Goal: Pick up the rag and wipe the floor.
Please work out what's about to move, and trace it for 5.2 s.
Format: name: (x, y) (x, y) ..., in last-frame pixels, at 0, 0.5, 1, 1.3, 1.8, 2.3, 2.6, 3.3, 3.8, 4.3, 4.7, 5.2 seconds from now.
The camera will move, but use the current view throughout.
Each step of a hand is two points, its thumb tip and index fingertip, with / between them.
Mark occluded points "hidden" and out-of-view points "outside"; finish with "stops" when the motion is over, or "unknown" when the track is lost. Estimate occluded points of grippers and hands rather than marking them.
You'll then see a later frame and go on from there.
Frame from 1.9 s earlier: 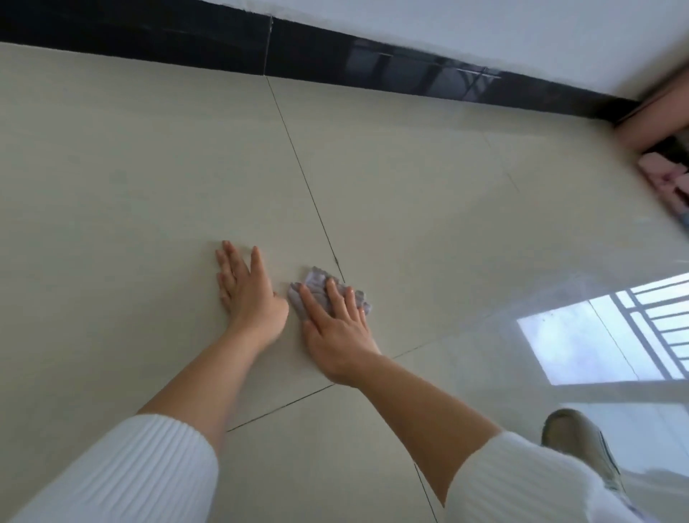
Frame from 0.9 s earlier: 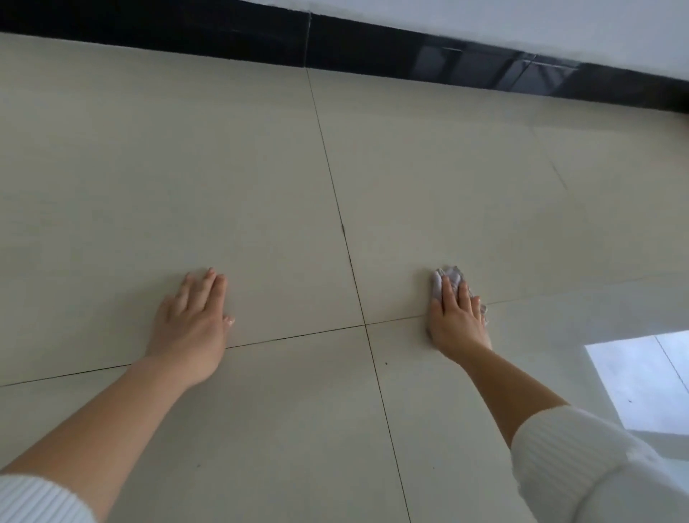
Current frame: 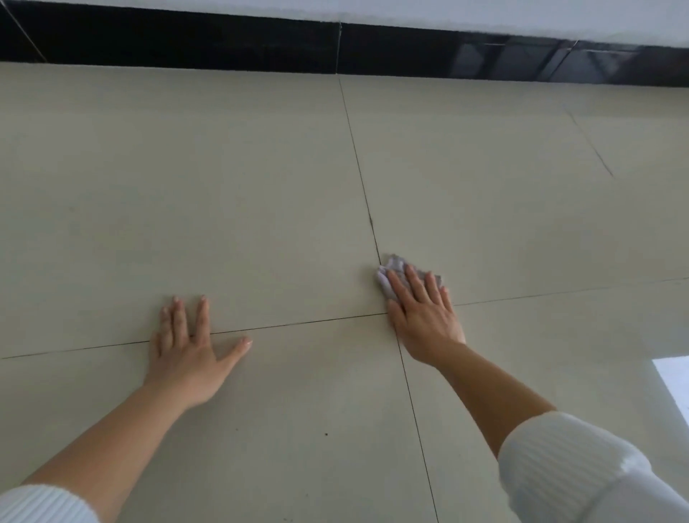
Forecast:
small gray rag: (406, 280) (283, 308) (383, 225) (279, 228) (266, 249) (334, 174) (262, 173) (295, 130) (233, 191) (174, 128) (184, 169) (161, 174)
left hand: (246, 334)/(198, 292) (212, 327)/(199, 300) (171, 293)/(149, 269) (168, 293)/(148, 269) (163, 285)/(145, 261) (148, 233)/(127, 216) (149, 233)/(128, 216) (149, 233)/(130, 218) (149, 233)/(131, 219) (151, 236)/(134, 221) (150, 233)/(131, 219) (147, 230)/(131, 215)
right hand: (393, 296)/(392, 265) (268, 338)/(253, 310) (362, 236)/(369, 214) (259, 246)/(262, 221) (257, 275)/(253, 248) (314, 181)/(322, 162) (241, 191)/(245, 168) (271, 136)/(281, 121) (235, 209)/(224, 201) (157, 144)/(154, 125) (187, 182)/(178, 176) (150, 193)/(134, 176)

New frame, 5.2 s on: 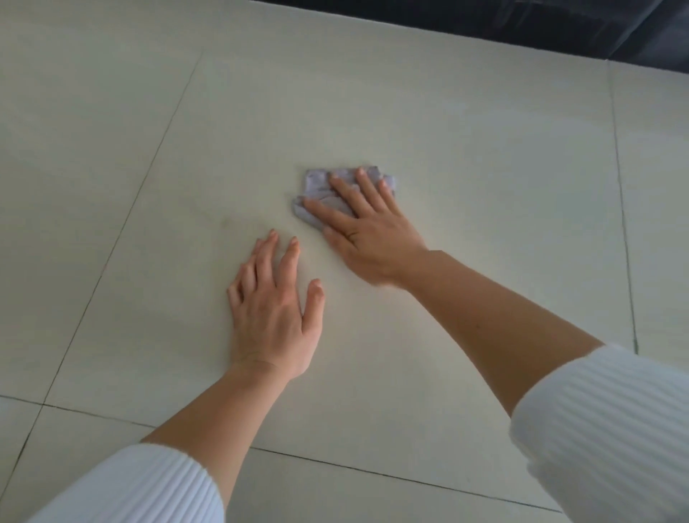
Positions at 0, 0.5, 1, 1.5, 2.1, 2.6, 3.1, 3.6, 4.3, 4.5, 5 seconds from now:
small gray rag: (342, 195) (541, 260) (391, 431) (624, 473) outside outside outside (429, 498) (360, 386) (239, 451) (323, 345)
left hand: (313, 280)/(291, 243) (310, 283)/(288, 242) (331, 294)/(302, 262) (330, 480)/(323, 408) outside/(340, 494) outside/(302, 496) outside/(262, 426) (119, 455)/(117, 385) (109, 484)/(96, 410) (77, 500)/(69, 428) (14, 518)/outside
right hand: (324, 222)/(306, 189) (522, 283)/(508, 243) (374, 494)/(344, 434) (579, 488)/(581, 427) outside outside outside (364, 499)/(410, 443) (325, 407)/(333, 351) (203, 490)/(198, 425) (294, 374)/(293, 319)

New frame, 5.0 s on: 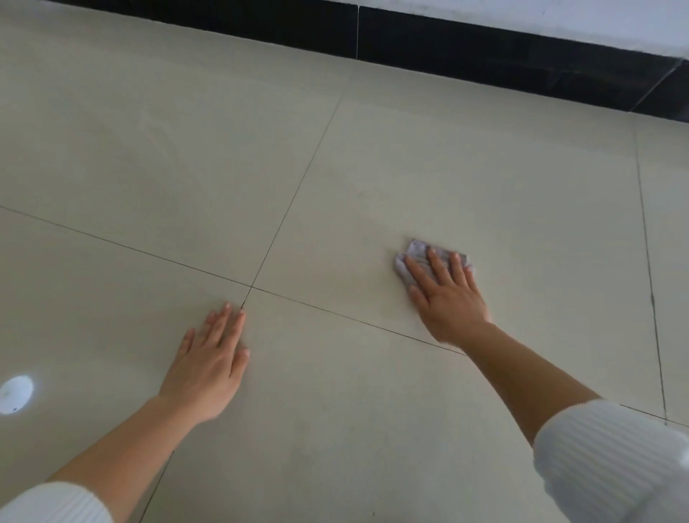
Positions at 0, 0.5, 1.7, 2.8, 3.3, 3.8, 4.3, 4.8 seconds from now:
small gray rag: (431, 266) (285, 350) (468, 213) (364, 133) (406, 209) (351, 162) (386, 109) (327, 160)
left hand: (245, 340)/(236, 301) (238, 323)/(225, 288) (268, 217)/(260, 197) (266, 214)/(255, 195) stops
right hand: (412, 282)/(409, 252) (283, 393)/(263, 368) (449, 232)/(451, 201) (343, 144)/(351, 125) (392, 229)/(397, 205) (331, 177)/(337, 154) (364, 111)/(377, 100) (326, 178)/(314, 165)

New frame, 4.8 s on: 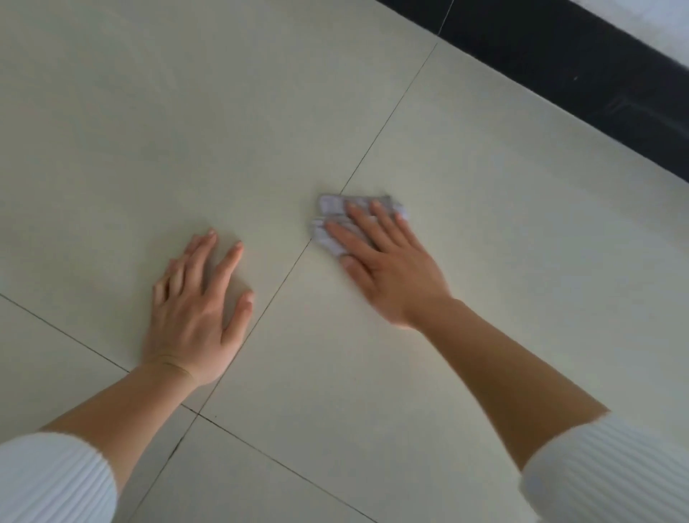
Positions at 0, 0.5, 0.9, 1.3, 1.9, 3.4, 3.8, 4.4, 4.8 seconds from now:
small gray rag: (356, 222) (366, 179) (297, 306) (145, 447) (292, 503) outside (81, 406) (189, 298) (13, 272)
left hand: (246, 291)/(233, 245) (247, 292)/(236, 247) (241, 292)/(240, 248) (198, 311)/(231, 261) (172, 324)/(208, 279) (58, 419)/(93, 352) outside outside outside
right hand: (349, 256)/(334, 218) (338, 199)/(345, 162) (264, 324)/(280, 279) (92, 451)/(150, 398) (266, 516)/(316, 466) outside/(329, 498) (25, 423)/(71, 370) (146, 290)/(188, 257) outside/(13, 273)

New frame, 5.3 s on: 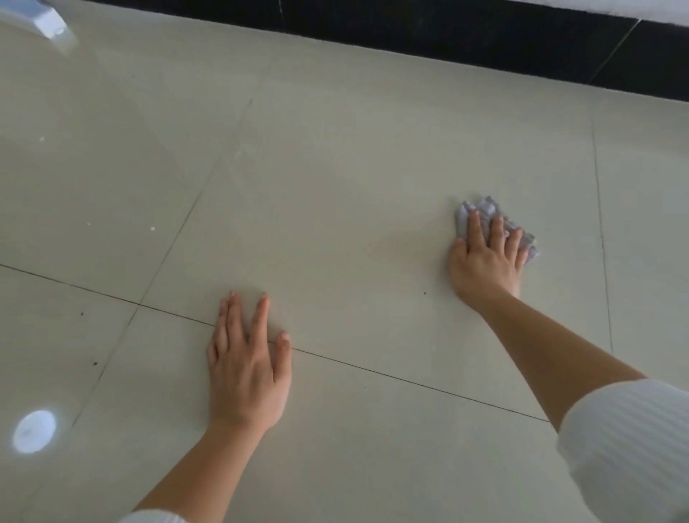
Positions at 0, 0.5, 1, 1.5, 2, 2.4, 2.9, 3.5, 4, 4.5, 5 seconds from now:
small gray rag: (494, 229) (355, 332) (437, 193) (373, 153) (329, 325) (407, 403) (385, 338) (594, 415) (502, 468) (422, 480) hidden
left hand: (281, 333)/(260, 299) (280, 335)/(263, 304) (280, 335)/(262, 302) (279, 333)/(259, 303) (275, 333)/(258, 300) (271, 333)/(257, 302) (268, 372)/(257, 329) (312, 448)/(290, 390) (355, 465)/(326, 400) (339, 452)/(328, 393) unknown
right hand: (462, 237)/(476, 209) (341, 372)/(329, 339) (414, 209)/(421, 184) (356, 173)/(354, 147) (326, 362)/(308, 334) (436, 440)/(399, 414) (361, 377)/(358, 331) (573, 436)/(573, 381) (466, 506)/(465, 439) (457, 516)/(412, 480) unknown

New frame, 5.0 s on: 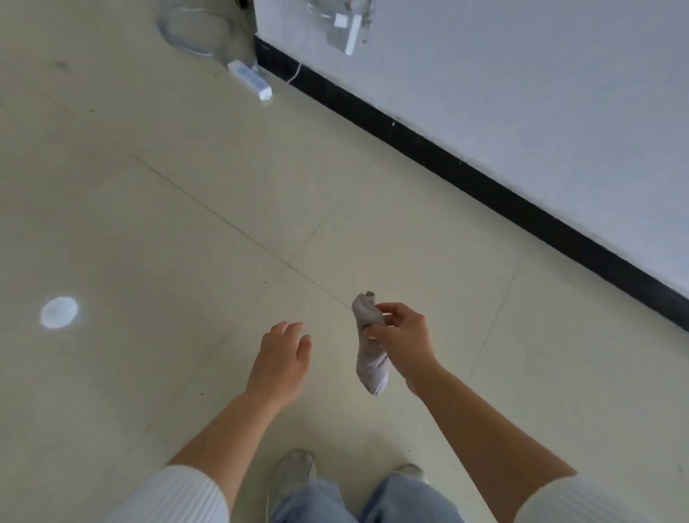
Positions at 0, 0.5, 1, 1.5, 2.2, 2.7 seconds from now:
small gray rag: (371, 343) hidden hidden hidden hidden outside

